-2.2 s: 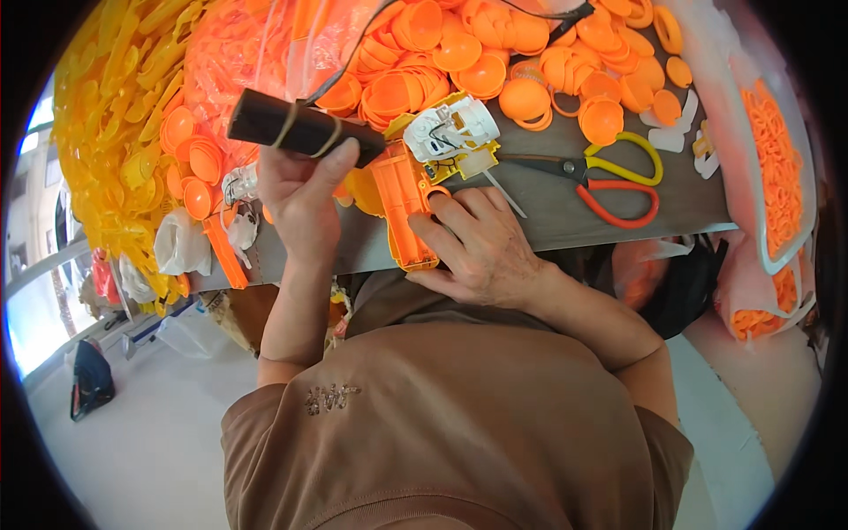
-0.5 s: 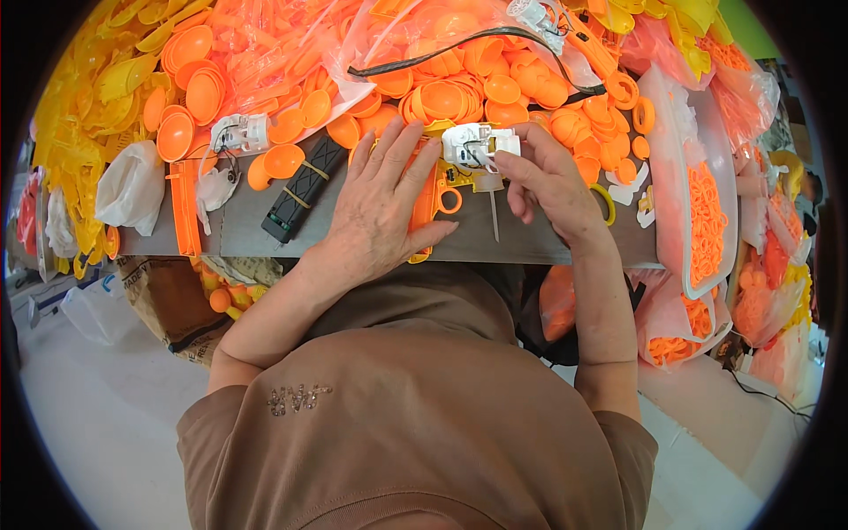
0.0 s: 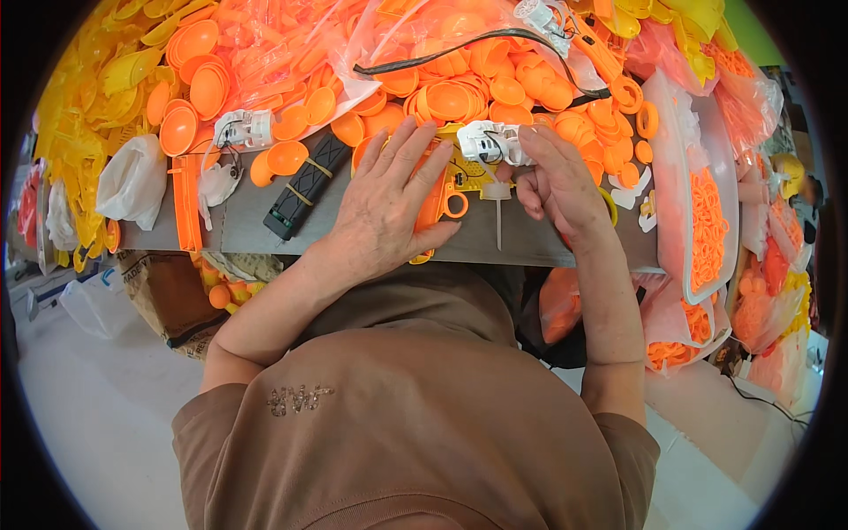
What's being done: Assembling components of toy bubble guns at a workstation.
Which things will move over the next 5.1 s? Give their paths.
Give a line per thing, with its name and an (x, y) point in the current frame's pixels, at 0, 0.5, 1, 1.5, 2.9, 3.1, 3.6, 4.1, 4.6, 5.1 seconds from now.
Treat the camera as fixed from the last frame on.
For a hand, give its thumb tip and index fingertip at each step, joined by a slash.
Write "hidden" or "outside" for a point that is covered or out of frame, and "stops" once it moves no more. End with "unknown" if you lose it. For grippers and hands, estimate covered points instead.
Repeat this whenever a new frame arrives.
white bubble motor assembly with tube: (494, 143) (513, 142) (513, 123) (509, 127) hidden hidden hidden outside (71, 76) hidden
white bubble motor assembly with tube: (244, 129) (244, 129) (244, 129) (244, 129) (244, 129) (244, 129) (253, 131) (195, 99) hidden hidden
yellow bubble gun shell half: (450, 172) (474, 180) (479, 173) (473, 183) (474, 172) (484, 172) (457, 181) stops
left hand: (443, 224)/(447, 146) (466, 223)/(467, 145) (469, 222)/(472, 145) (459, 215)/(466, 154) (466, 183)/(441, 159) (474, 191)/(462, 174) (245, 131)/(236, 114) (197, 128)/(186, 97) unknown
right hand: (526, 130)/(509, 143) (552, 133)/(523, 145) (561, 116)/(524, 112) (559, 114)/(511, 115) unknown

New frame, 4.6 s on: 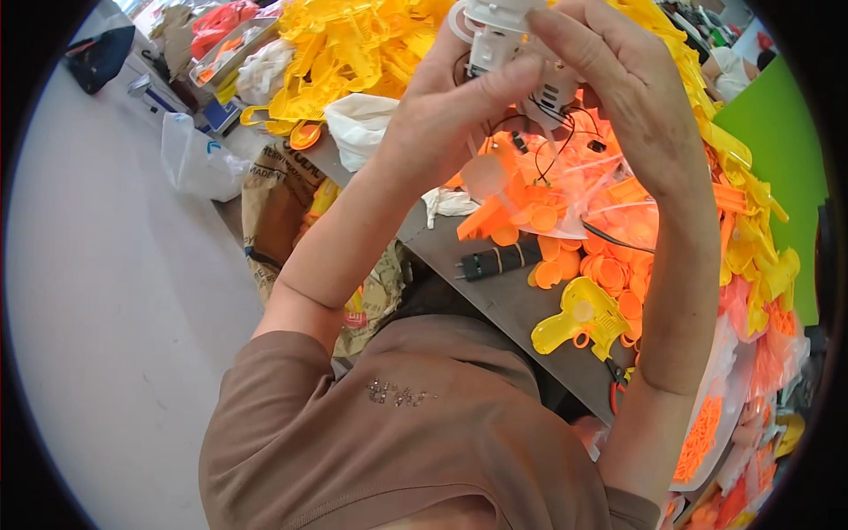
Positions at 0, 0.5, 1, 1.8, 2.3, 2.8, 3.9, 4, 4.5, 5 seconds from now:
white bubble motor assembly with tube: (546, 82) (454, 30) outside (177, 4) hidden hidden hidden hidden hidden hidden
white bubble motor assembly with tube: (493, 33) (411, 26) outside (164, 8) hidden hidden hidden hidden hidden hidden
white bubble motor assembly with tube: (677, 249) (677, 249) (677, 249) (677, 249) (677, 249) (677, 249) (677, 249) (677, 249) (677, 249) (697, 229)
left hand: (484, 55)/(498, 40) (475, 40)/(483, 32) outside (182, 6)/(160, 14) (226, 48)/(215, 39) outside (592, 275)/(603, 270) (576, 262)/(585, 259) (543, 287)/(559, 276) (676, 235)/(667, 257)
right hand: outside/(540, 46) (476, 134)/(484, 83) (468, 184)/(469, 159) (683, 321)/(689, 306) (676, 338)/(684, 327) (662, 373)/(667, 370) (670, 380)/(681, 377) (674, 379)/(686, 376) (683, 257)/(684, 267) (711, 244)/(697, 236)

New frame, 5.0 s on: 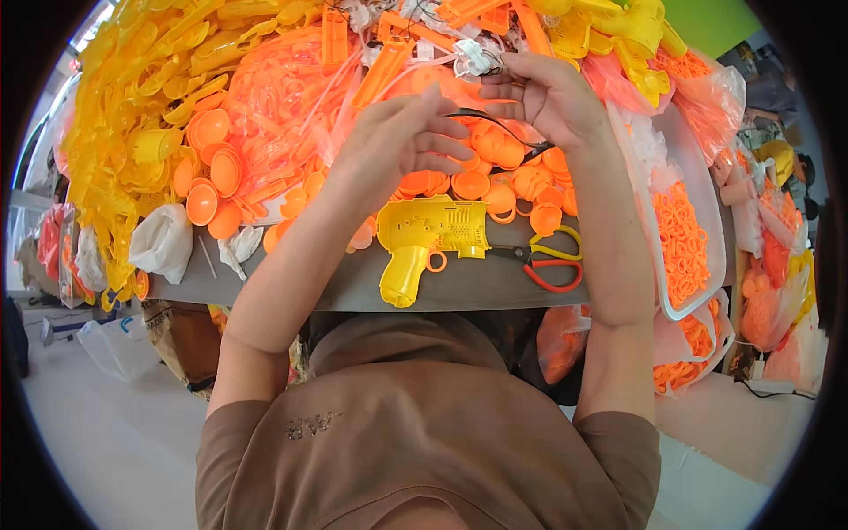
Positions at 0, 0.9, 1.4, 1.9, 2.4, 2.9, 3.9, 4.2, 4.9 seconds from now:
white bubble motor assembly with tube: (477, 58) (449, 73) (433, 49) (478, 15) (462, 90) (448, 155) (458, 196) (459, 197) (477, 199)
yellow bubble gun shell half: (425, 236) (425, 236) (425, 236) (425, 236) (425, 236) (425, 236) (425, 236) (425, 236) (444, 271)
orange battery compartment: hidden hidden hidden hidden (473, 33) (499, 78) (540, 167) stops
left hand: (435, 90)/(457, 117) (438, 84)/(454, 83) (424, 70)/(437, 57) (466, 23)/(469, 5) outside (442, 173)/(434, 168) (453, 219)/(444, 217) (453, 217)/(444, 217) (470, 217)/(461, 204)
right hand: (508, 58)/(488, 64) (458, 127)/(476, 108) (466, 135)/(475, 91) (475, 67)/(458, 85) outside/(487, 12) (454, 202)/(458, 215) (472, 234)/(478, 242) (471, 235)/(479, 243) (470, 231)/(477, 217)

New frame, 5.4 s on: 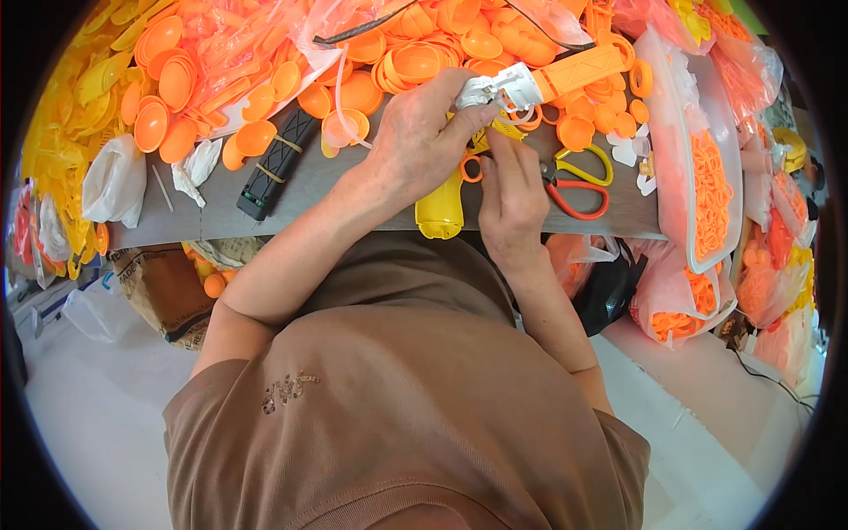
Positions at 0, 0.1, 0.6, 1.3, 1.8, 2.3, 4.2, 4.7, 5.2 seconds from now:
white bubble motor assembly with tube: (500, 91) (503, 94) (503, 95) (503, 116) (506, 125) (505, 105) (469, 113) stops
yellow bubble gun shell half: (448, 179) (448, 177) (423, 153) stops
orange battery compartment: (578, 72) (578, 72) (578, 72) (578, 72) (499, 79) (375, 112) (372, 182) (366, 187) (374, 181)
left hand: (491, 114)/(474, 93) (493, 118)/(476, 95) (489, 117)/(473, 94) (532, 218)/(557, 195) (586, 70)/(597, 31) (368, 139)/(337, 112) (392, 137)/(411, 105) (384, 138)/(396, 114) (385, 135)/(387, 105)
right hand: (488, 161)/(495, 135) (485, 162)/(487, 136) (528, 143)/(535, 115) (523, 122)/(534, 93) (517, 133)/(530, 96) (538, 106)/(528, 86) (484, 119)/(483, 102) (483, 115)/(483, 101) (476, 114)/(484, 100)

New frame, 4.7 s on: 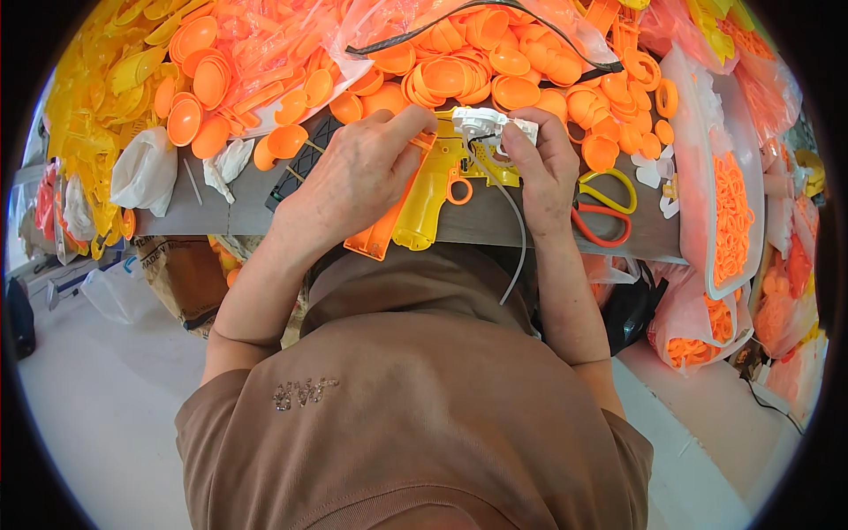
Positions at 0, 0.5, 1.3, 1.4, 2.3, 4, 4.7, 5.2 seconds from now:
white bubble motor assembly with tube: (493, 127) (493, 126) (491, 129) (494, 127) (502, 123) (490, 127) (489, 141) (475, 151)
yellow bubble gun shell half: (439, 170) (439, 170) (439, 170) (439, 170) (439, 170) (439, 170) (439, 170) (495, 167)
orange battery compartment: (391, 196) (400, 191) (398, 200) (396, 201) (426, 175) (411, 226) (411, 226) (408, 201)
left hand: (411, 150)/(423, 127) (412, 147)/(414, 118) (417, 128)/(420, 112) (419, 126)/(423, 108) (439, 136)/(431, 111) (456, 163)/(460, 155) (443, 142)/(483, 105) (444, 144)/(465, 106)
right hand: (508, 132)/(509, 117) (501, 130)/(510, 116) (496, 136)/(504, 119) (498, 135)/(506, 118) (521, 125)/(517, 112) (492, 124)/(508, 96) (520, 170)/(527, 98) (498, 200)/(499, 111)

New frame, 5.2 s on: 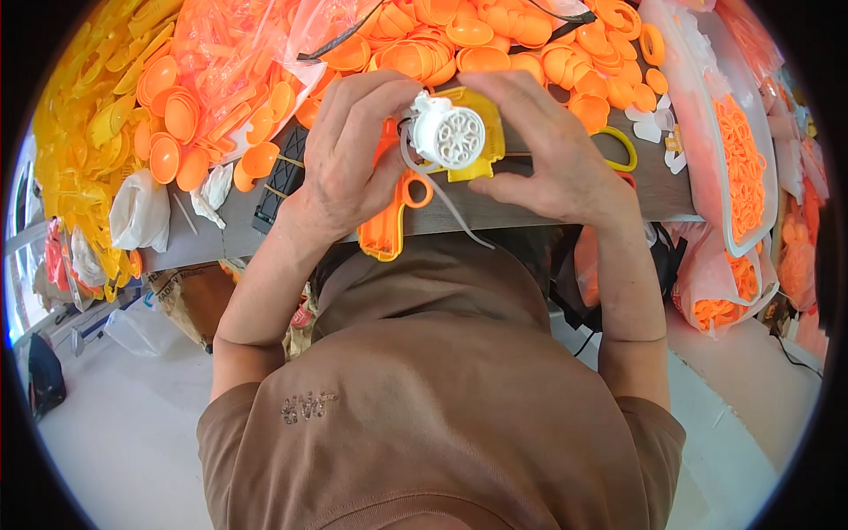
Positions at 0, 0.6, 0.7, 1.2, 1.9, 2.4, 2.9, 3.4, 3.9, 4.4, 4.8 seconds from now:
white bubble motor assembly with tube: (447, 132) (411, 78) (408, 75) (403, 75) (474, 123) (455, 102) stops
yellow bubble gun shell half: (466, 146) (440, 109) (437, 107) (432, 107) (462, 155) (409, 136) stops
orange battery compartment: (383, 199) (386, 177) (383, 177) (374, 181) (383, 228) (396, 165) stops
scissors with red and yellow handles: (610, 155) (610, 155) (610, 155) (610, 155) (610, 155) (610, 155) (571, 173) (526, 293) (502, 292) stops
left hand: (414, 132)/(422, 87) (401, 120)/(392, 60) (397, 119)/(388, 61) (394, 119)/(381, 57) (443, 141)/(472, 99) (400, 245)/(395, 217) (459, 265)/(471, 247) (472, 267)/(485, 262) (470, 269)/(487, 262) (468, 269)/(483, 265) (467, 267)/(480, 262)
right hand: (484, 180)/(466, 85) (453, 133)/(458, 27) (449, 133)/(453, 34) (427, 141)/(442, 35) (479, 176)/(502, 91) (574, 183)/(591, 143) (627, 193)/(613, 158) (532, 331)/(536, 261) (509, 324)/(508, 268) stops

